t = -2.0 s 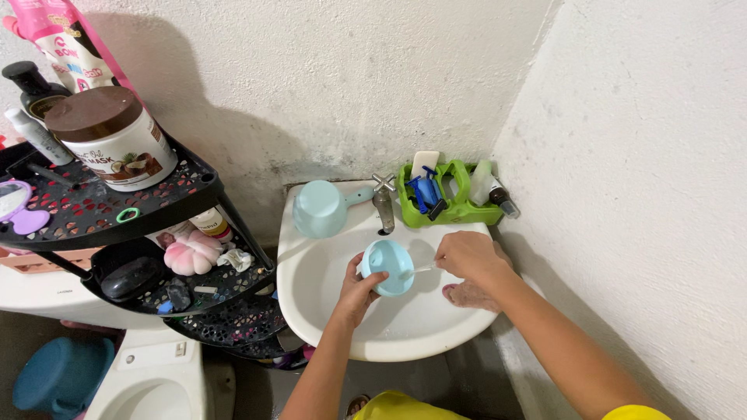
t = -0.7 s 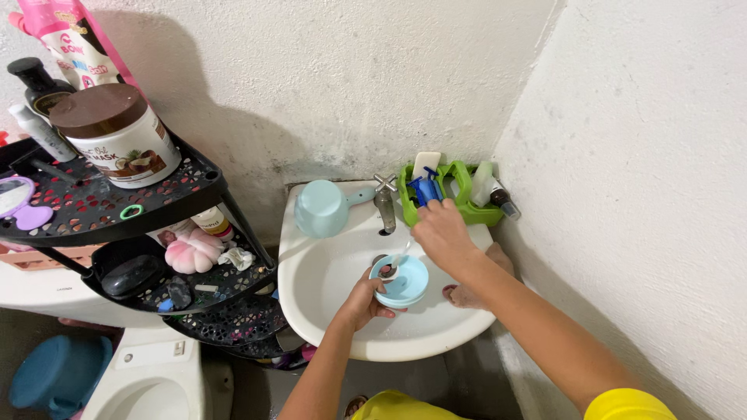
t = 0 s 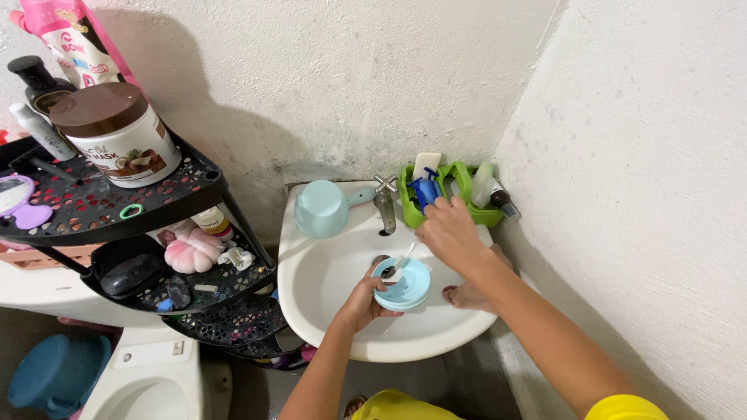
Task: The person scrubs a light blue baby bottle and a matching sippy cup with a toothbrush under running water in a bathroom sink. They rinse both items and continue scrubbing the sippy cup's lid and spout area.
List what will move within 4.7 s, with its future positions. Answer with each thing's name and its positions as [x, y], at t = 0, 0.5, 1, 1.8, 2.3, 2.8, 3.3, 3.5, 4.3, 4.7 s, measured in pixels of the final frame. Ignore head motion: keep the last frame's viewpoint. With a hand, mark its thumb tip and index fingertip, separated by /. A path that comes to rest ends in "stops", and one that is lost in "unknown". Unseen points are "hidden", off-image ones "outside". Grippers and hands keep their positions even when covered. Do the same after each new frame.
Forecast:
left hand: [382, 289]/[386, 261] [384, 290]/[388, 262] [387, 297]/[382, 269] [382, 281]/[391, 271] [380, 271]/[393, 271] [376, 262]/[390, 270] [369, 256]/[393, 265] [370, 259]/[391, 267] [373, 262]/[394, 276] [370, 261]/[394, 274]
right hand: [422, 240]/[424, 238] [422, 242]/[421, 238] [429, 240]/[427, 236] [433, 240]/[431, 236] [432, 243]/[430, 236] [422, 255]/[421, 249] [425, 249]/[425, 243] [424, 249]/[423, 245] [424, 241]/[423, 236] [423, 254]/[422, 247]

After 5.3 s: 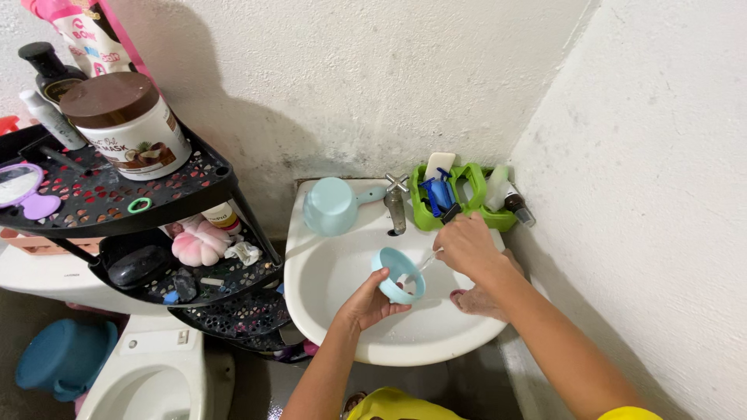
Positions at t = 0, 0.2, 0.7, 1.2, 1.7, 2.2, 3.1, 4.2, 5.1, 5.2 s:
light blue plastic cup: [398, 275] [399, 275] [404, 281] [401, 273] [391, 265] [382, 263] [400, 275] [401, 281] [397, 270] [403, 277]
clear white toothbrush: [427, 261] [424, 253] [427, 246] [432, 260] [436, 260] [437, 259] [430, 247] [413, 242] [424, 242] [417, 241]
left hand: [387, 265]/[400, 268] [376, 260]/[402, 270] [384, 260]/[404, 269] [380, 258]/[394, 263] [364, 253]/[385, 259] [363, 255]/[385, 263] [378, 261]/[394, 268] [375, 256]/[401, 270] [363, 249]/[400, 267] [371, 250]/[409, 273]
right hand: [439, 256]/[438, 250] [436, 248]/[432, 243] [433, 239]/[436, 232] [444, 257]/[451, 255] [447, 258]/[451, 254] [451, 267]/[454, 262] [443, 241]/[445, 235] [425, 233]/[424, 235] [436, 240]/[444, 237] [430, 236]/[433, 235]

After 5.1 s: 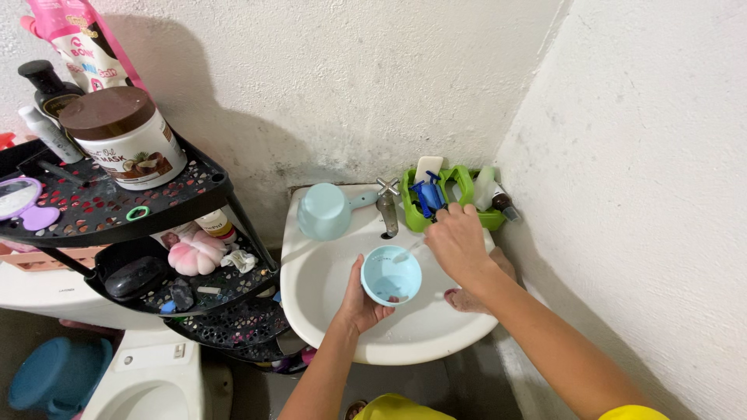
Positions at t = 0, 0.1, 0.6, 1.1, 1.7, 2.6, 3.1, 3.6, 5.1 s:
light blue plastic cup: [391, 275] [397, 282] [398, 288] [384, 270] [382, 266] [379, 261] [379, 264] [367, 265] [375, 269]
clear white toothbrush: [417, 246] [409, 246] [399, 252] [418, 252] [403, 262] [386, 290] [381, 285] [389, 293] [382, 307]
left hand: [358, 256]/[395, 272] [365, 256]/[404, 278] [366, 257]/[407, 284] [353, 259]/[388, 263] [354, 265]/[385, 263] [370, 286]/[392, 263] [373, 284]/[391, 259] [332, 264]/[362, 253] [351, 266]/[372, 261]
right hand: [428, 244]/[435, 241] [422, 240]/[424, 239] [402, 250]/[397, 247] [431, 255]/[432, 253] [420, 275]/[410, 261] [397, 300]/[385, 285] [396, 301]/[382, 282] [410, 310]/[397, 295] [400, 325]/[390, 310]

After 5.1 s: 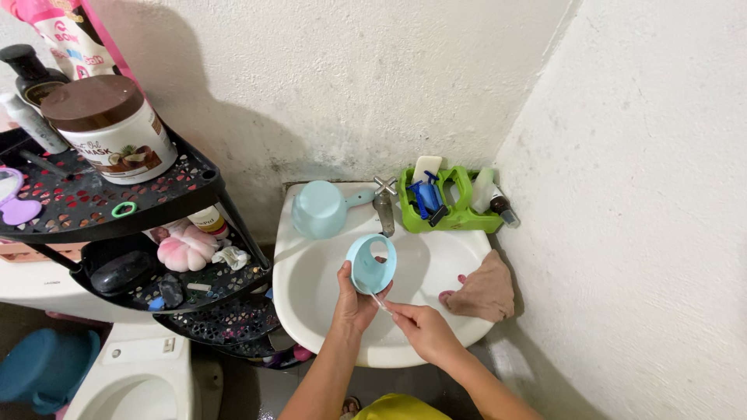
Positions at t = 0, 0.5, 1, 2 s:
clear white toothbrush: [378, 302] [407, 262] [390, 293] [388, 285]
right hand: [396, 321]/[386, 306] [435, 275]/[419, 264] [411, 309]/[400, 296] [391, 295]/[382, 284]

